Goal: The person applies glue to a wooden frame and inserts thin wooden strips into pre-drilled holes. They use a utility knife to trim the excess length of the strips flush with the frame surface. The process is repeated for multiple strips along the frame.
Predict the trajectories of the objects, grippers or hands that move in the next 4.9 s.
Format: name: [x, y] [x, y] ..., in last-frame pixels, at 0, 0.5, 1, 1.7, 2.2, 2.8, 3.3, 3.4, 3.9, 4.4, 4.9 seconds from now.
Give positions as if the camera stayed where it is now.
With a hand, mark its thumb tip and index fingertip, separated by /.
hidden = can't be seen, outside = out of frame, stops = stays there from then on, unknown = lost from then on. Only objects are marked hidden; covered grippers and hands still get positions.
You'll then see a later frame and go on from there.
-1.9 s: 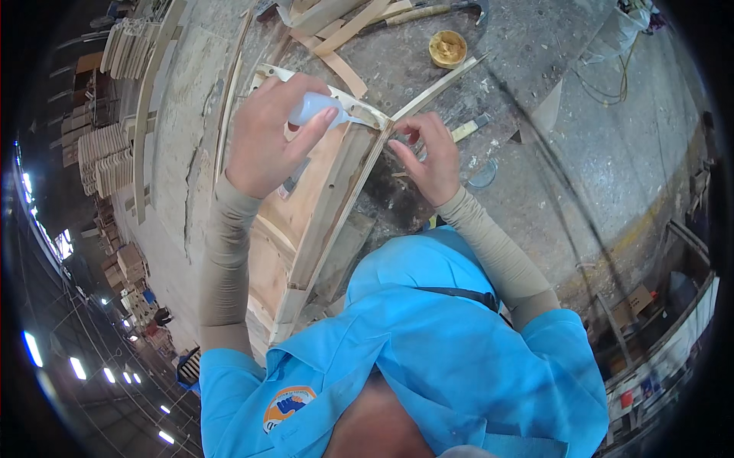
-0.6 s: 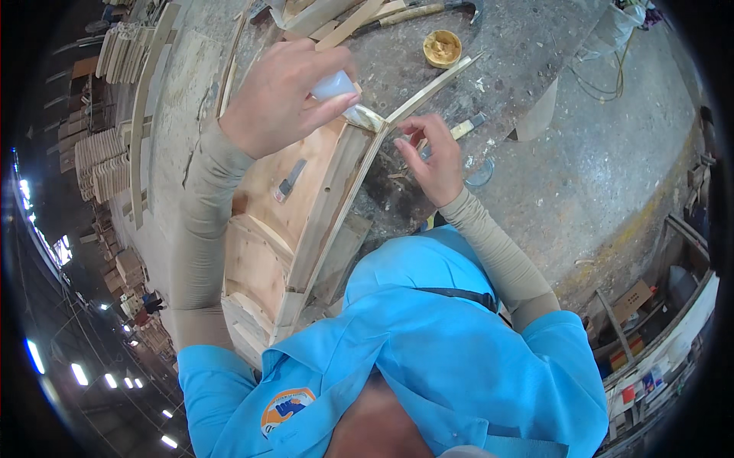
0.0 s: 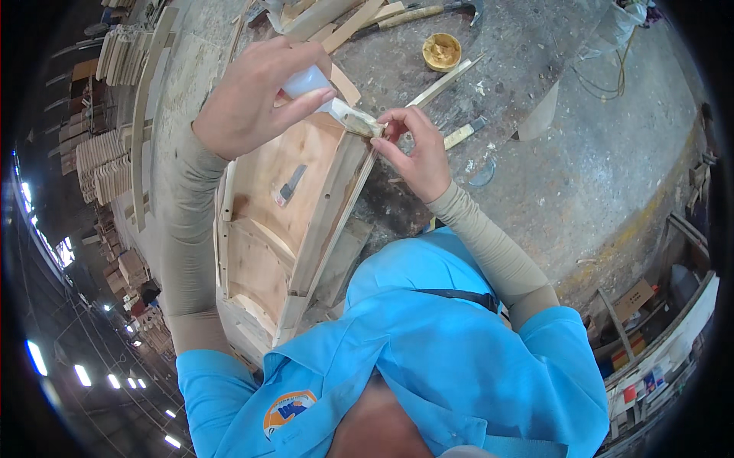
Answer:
white plastic glue bottle: [307, 85] [316, 89] [281, 93] [242, 213] [254, 216] [270, 217] [276, 210] [276, 210] [279, 209] stops
left hand: [324, 93]/[320, 69] [331, 98]/[326, 76] [299, 92]/[293, 75] [221, 218]/[236, 199] [235, 222]/[249, 206] [251, 220]/[265, 204] [256, 213]/[270, 199] [257, 213]/[271, 199] [260, 211]/[275, 197] [261, 209]/[278, 194] [264, 209]/[281, 195]
right hand: [379, 142]/[385, 123] [378, 140]/[383, 120] [377, 137]/[381, 114] [383, 118]/[386, 99] [385, 116]/[381, 107] [388, 115]/[386, 111] [389, 123]/[382, 120] [389, 122]/[382, 119] [394, 122]/[381, 120] [409, 127]/[378, 121] [409, 130]/[378, 120]

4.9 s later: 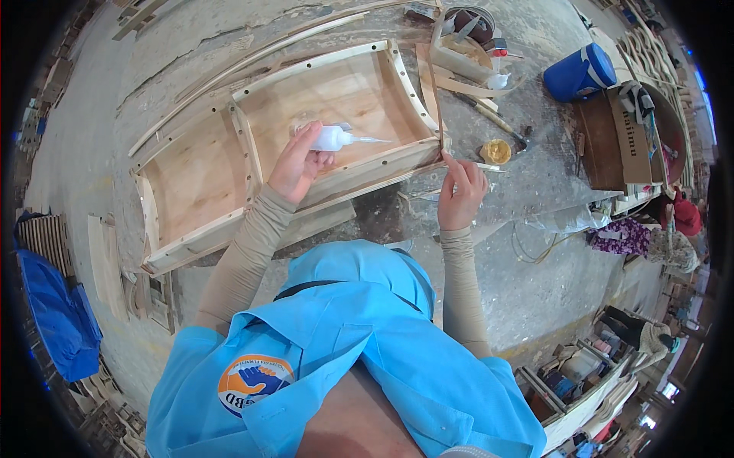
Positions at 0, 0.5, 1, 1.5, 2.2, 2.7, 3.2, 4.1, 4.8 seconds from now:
white plastic glue bottle: [329, 139] [328, 140] [329, 139] [329, 138] [330, 140] [331, 140] [336, 133] [102, 261] [106, 277]
left hand: [315, 123]/[333, 128] [314, 124]/[333, 128] [314, 123]/[333, 129] [315, 124]/[335, 128] [315, 125]/[336, 130] [317, 125]/[337, 130] [321, 119]/[335, 128] [104, 258]/[110, 243] [111, 268]/[110, 267]
right hand: [450, 173]/[445, 152] [444, 174]/[449, 154] [448, 178]/[446, 154] [446, 180]/[445, 154] [446, 179]/[446, 154] [444, 179]/[452, 151] [451, 181]/[452, 147] [470, 163]/[475, 128] [489, 155]/[493, 121]

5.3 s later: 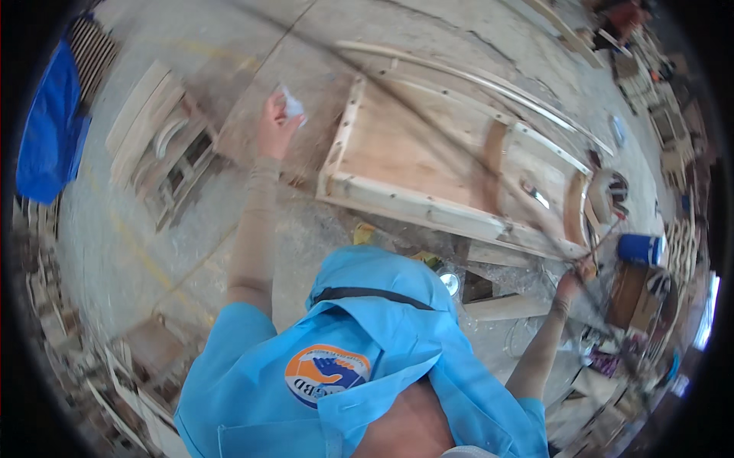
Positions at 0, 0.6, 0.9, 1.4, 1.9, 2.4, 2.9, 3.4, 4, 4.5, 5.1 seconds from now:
flat steel utility knife: [536, 195] [536, 195] [536, 195] [536, 195] [536, 195] [512, 181] [489, 183] [288, 190] [332, 186] stops
left hand: [294, 120]/[275, 99] [281, 131]/[259, 104] [236, 115]/[214, 96] [370, 103]/[364, 74] [509, 189]/[521, 180] [505, 180]/[510, 177] [471, 204]/[483, 182] [286, 207]/[284, 183] [318, 208]/[321, 181] [323, 204]/[328, 177] [316, 201]/[325, 177]
right hand: [569, 263]/[586, 245] [563, 267]/[584, 250] [563, 267]/[585, 250] [573, 262]/[583, 248] [571, 256]/[581, 246] [569, 249]/[573, 246] [574, 251]/[579, 244] [395, 199]/[395, 183] [354, 198]/[358, 197] [349, 191]/[356, 194] [348, 203]/[352, 203]

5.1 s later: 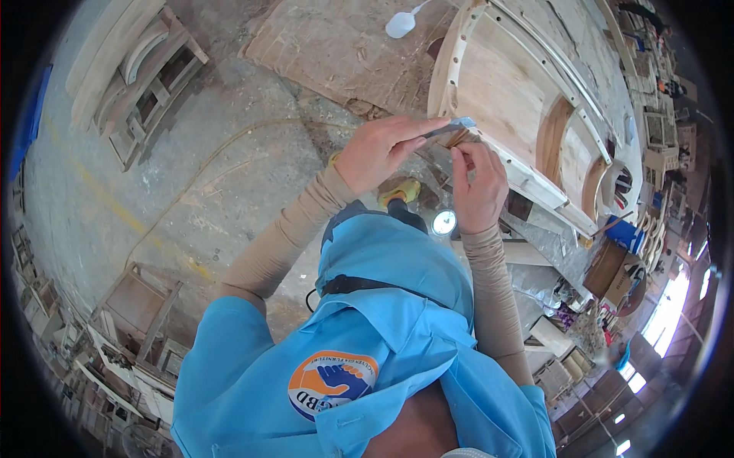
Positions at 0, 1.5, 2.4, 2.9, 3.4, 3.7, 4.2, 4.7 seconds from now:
flat steel utility knife: [446, 128] [438, 126] [443, 128] [437, 123] [436, 123] [431, 118] [439, 104] [440, 112]
left hand: [419, 143]/[447, 120] [409, 137]/[437, 117] [410, 140]/[439, 121] [409, 133]/[433, 115] [409, 131]/[429, 110] [406, 122]/[425, 104] [411, 104]/[436, 92] [416, 108]/[445, 103]
right hand: [455, 153]/[459, 154] [483, 181]/[501, 172] [482, 186]/[500, 175] [478, 183]/[498, 174] [481, 182]/[499, 173] [479, 179]/[499, 172] [470, 189]/[499, 176] [422, 209]/[465, 203]

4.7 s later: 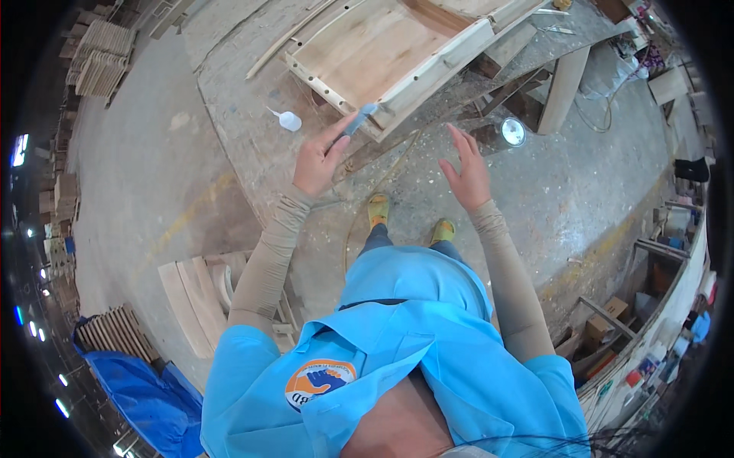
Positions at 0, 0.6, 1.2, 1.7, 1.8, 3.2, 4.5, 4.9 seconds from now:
flat steel utility knife: [356, 123] [363, 117] [367, 119] [369, 116] [370, 116] stops
left hand: [346, 140]/[351, 116] [344, 130]/[362, 110] [351, 138]/[365, 114] [358, 142]/[366, 114] [358, 144]/[365, 117] [363, 140]/[372, 116] [369, 139]/[371, 114] [374, 142]/[373, 117]
right hand: [441, 163]/[450, 125] [430, 138]/[425, 100] [433, 137]/[426, 98] [432, 137]/[426, 98] [431, 137]/[425, 99] [433, 133]/[428, 96] [436, 128]/[428, 94] [435, 128]/[429, 93]

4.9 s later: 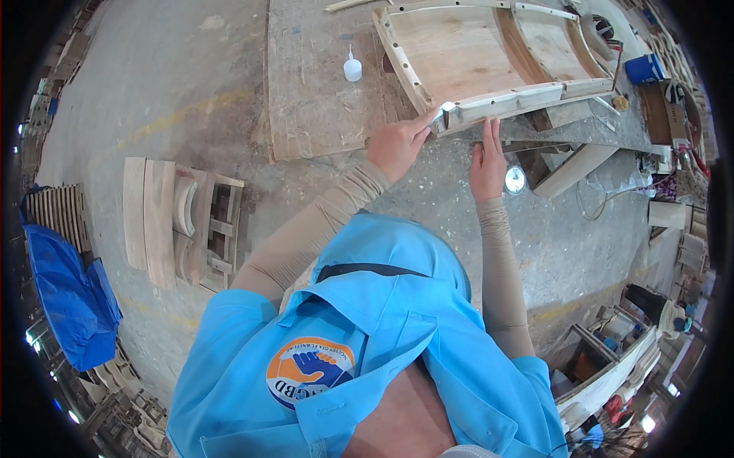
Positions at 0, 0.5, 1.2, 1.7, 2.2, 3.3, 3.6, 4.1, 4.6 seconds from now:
flat steel utility knife: [442, 111] [439, 111] [439, 109] [438, 112] [449, 119] [452, 129] [445, 126] [443, 127] [435, 111]
left hand: [428, 133]/[438, 111] [426, 120]/[444, 105] [428, 115]/[443, 107] [430, 120]/[445, 106] [436, 140]/[445, 114] [433, 145]/[446, 120] [432, 131]/[449, 114] [425, 139]/[443, 116] [424, 115]/[440, 100]
right hand: [479, 148]/[491, 116] [479, 148]/[491, 116] [487, 150]/[492, 116] [461, 114]/[466, 112] [459, 114]/[463, 114] [461, 122]/[464, 122] [456, 119]/[460, 118] [454, 117]/[459, 117] [450, 131]/[459, 126]

